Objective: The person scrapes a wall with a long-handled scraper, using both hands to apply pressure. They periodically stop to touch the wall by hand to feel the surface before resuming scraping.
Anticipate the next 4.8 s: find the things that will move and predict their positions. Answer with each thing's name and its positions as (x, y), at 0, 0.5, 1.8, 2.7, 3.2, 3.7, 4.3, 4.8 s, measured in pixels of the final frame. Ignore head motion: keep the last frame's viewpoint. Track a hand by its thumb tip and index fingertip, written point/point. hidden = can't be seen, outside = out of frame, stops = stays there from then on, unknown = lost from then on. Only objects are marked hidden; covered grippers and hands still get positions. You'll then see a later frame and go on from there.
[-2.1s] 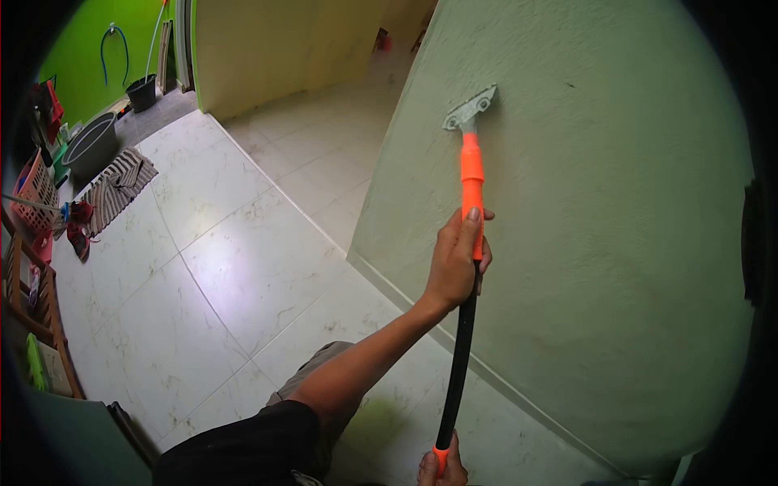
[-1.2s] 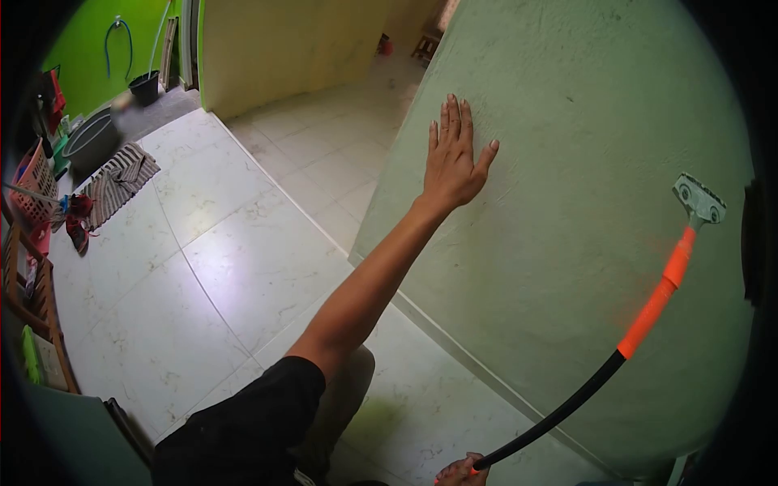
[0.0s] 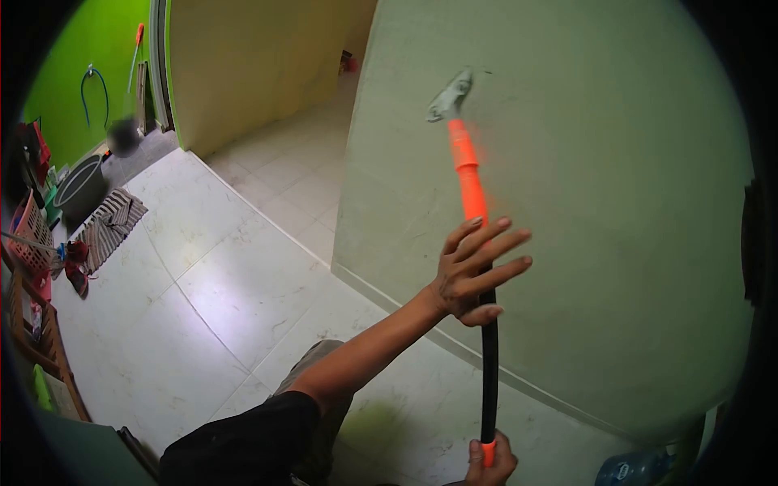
orange and black long-handled scraper: (487, 289) (508, 317) (487, 301) (467, 313) (473, 320) (450, 298) (469, 324) (461, 319)
left hand: (506, 305)/(519, 262) (524, 292)/(503, 279) (492, 265)/(475, 260) (469, 264)/(449, 265) (476, 279)/(460, 275) (455, 245)/(436, 250) (477, 275)/(456, 278) (464, 278)/(447, 282)
right hand: (480, 440)/(482, 443) (532, 466)/(517, 430) (520, 464)/(512, 436) (489, 468)/(486, 430) (495, 469)/(490, 435) (478, 453)/(473, 419) (487, 467)/(484, 438) (488, 458)/(486, 425)

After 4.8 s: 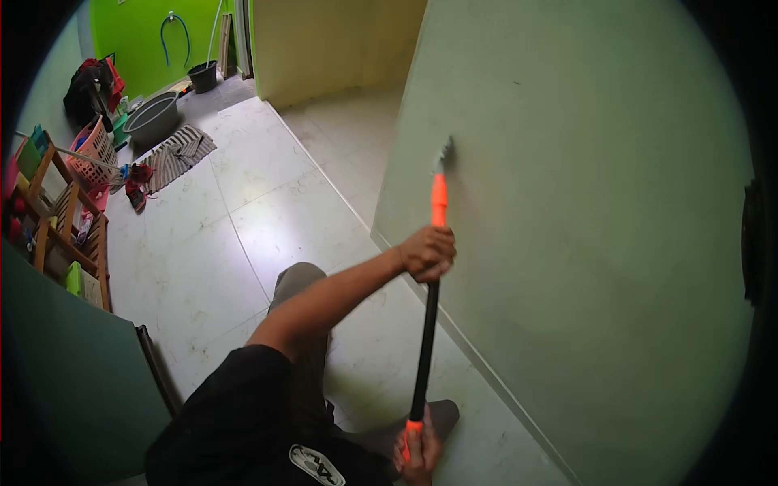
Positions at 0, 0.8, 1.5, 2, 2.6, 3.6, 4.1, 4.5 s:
orange and black long-handled scraper: (433, 299) (447, 309) (442, 282) (442, 281) (458, 323) (460, 337) (446, 311) (431, 294)
left hand: (447, 265)/(432, 264) (473, 268)/(450, 263) (464, 236)/(441, 235) (462, 241)/(438, 238) (489, 285)/(460, 282) (479, 304)/(462, 300) (466, 275)/(447, 270) (455, 250)/(439, 251)
right hand: (411, 431)/(425, 403) (415, 451)/(426, 420) (434, 439)/(428, 414) (417, 435)/(418, 411) (427, 464)/(425, 440) (429, 463)/(421, 462) (421, 443)/(408, 449) (403, 437)/(397, 430)

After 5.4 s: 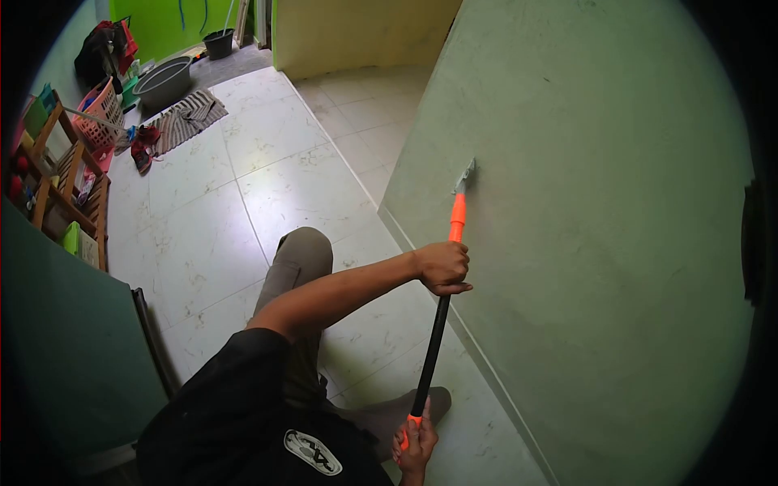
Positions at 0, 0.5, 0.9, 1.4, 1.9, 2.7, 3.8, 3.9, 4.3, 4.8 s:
orange and black long-handled scraper: (442, 310) (435, 301) (440, 309) (426, 275) (432, 295) (432, 286) (427, 275) (427, 272) (416, 260) (458, 317)
left hand: (468, 288)/(443, 277) (457, 280)/(438, 270) (459, 288)/(439, 282) (444, 249)/(427, 243) (453, 271)/(434, 263) (453, 262)/(433, 255) (449, 249)/(430, 241) (446, 243)/(428, 237) (435, 223)/(419, 216) (482, 310)/(459, 296)
right hand: (411, 422)/(426, 398) (400, 415)/(419, 393) (413, 421)/(429, 399) (412, 388)/(424, 364) (407, 409)/(422, 387) (405, 408)/(422, 384) (401, 392)/(416, 366) (401, 392)/(416, 366) (401, 368)/(414, 342) (399, 406)/(402, 408)

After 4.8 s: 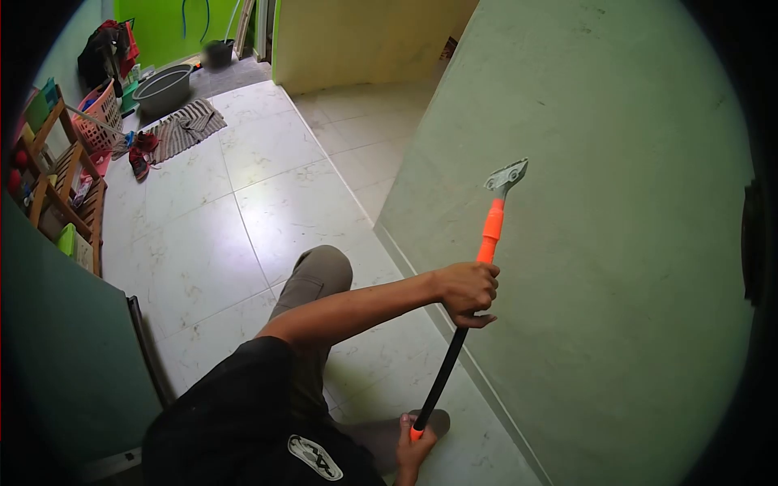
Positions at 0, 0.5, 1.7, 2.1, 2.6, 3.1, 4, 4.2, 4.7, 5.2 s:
orange and black long-handled scraper: (463, 326) (491, 312) (497, 292) (504, 294) (505, 285) (506, 288) (476, 226) (468, 231) (467, 234) (480, 255)
left hand: (488, 316)/(466, 304) (477, 194)/(475, 180) (490, 216)/(496, 180) (532, 283)/(518, 264) (533, 263)/(512, 247) (530, 276)/(506, 254) (491, 183)/(472, 181) (484, 195)/(464, 190) (486, 185)/(467, 190) (493, 216)/(480, 216)
right hand: (406, 415)/(409, 417) (417, 415)/(418, 424) (414, 409)/(412, 410) (434, 432)/(432, 409) (450, 445)/(436, 419) (451, 452)/(457, 416) (464, 398)/(473, 353) (453, 405)/(460, 358) (447, 408)/(457, 360) (457, 427)/(462, 387)

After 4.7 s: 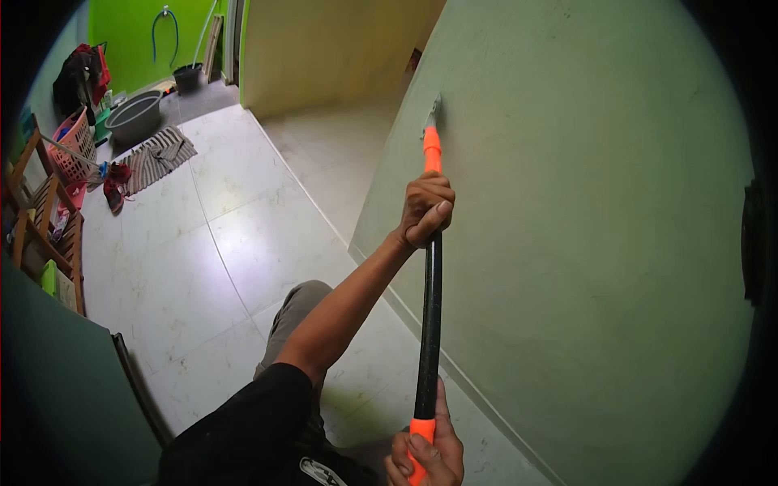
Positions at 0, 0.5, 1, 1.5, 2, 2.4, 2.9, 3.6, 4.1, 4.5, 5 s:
orange and black long-handled scraper: (434, 270) (450, 285) (469, 315) (454, 303) (423, 274) (435, 257) (477, 211) (669, 142) (639, 88) (628, 89) (614, 78)
left hand: (451, 217)/(433, 221) (461, 245)/(448, 244) (482, 290)/(466, 282) (463, 277)/(450, 268) (434, 237)/(420, 235) (438, 183)/(410, 168) (475, 134)/(477, 149) (559, 84)/(580, 121) (539, 81)/(567, 112) (535, 85)/(561, 103) (521, 81)/(563, 109)
right hand: (426, 438)/(434, 389) (441, 450)/(443, 410) (457, 478)/(454, 440) (451, 450)/(452, 417) (422, 416)/(423, 382) (436, 410)/(429, 385) (482, 415)/(466, 428) unknown

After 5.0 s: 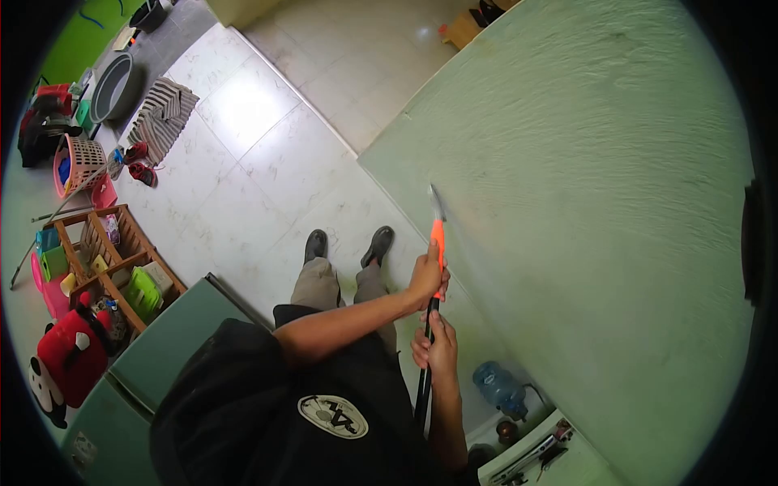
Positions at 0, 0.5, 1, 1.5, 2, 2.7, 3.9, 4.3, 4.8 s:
orange and black long-handled scraper: (433, 316) (434, 306) (428, 302) (428, 299) (437, 303) (432, 304) (442, 327) (450, 331) (442, 311)
left hand: (431, 237)/(444, 266) (436, 236)/(445, 268) (430, 228)/(441, 259) (429, 225)/(438, 254) (436, 228)/(447, 261) (432, 229)/(442, 258) (449, 247)/(457, 276) (456, 249)/(465, 278) (445, 227)/(456, 256)
right hand: (436, 317)/(421, 324) (436, 312)/(420, 320) (435, 302)/(419, 310) (435, 302)/(419, 311) (439, 305)/(422, 314) (438, 301)/(423, 309) (447, 330)/(428, 337) (457, 335)/(437, 341) (451, 318)/(432, 326)

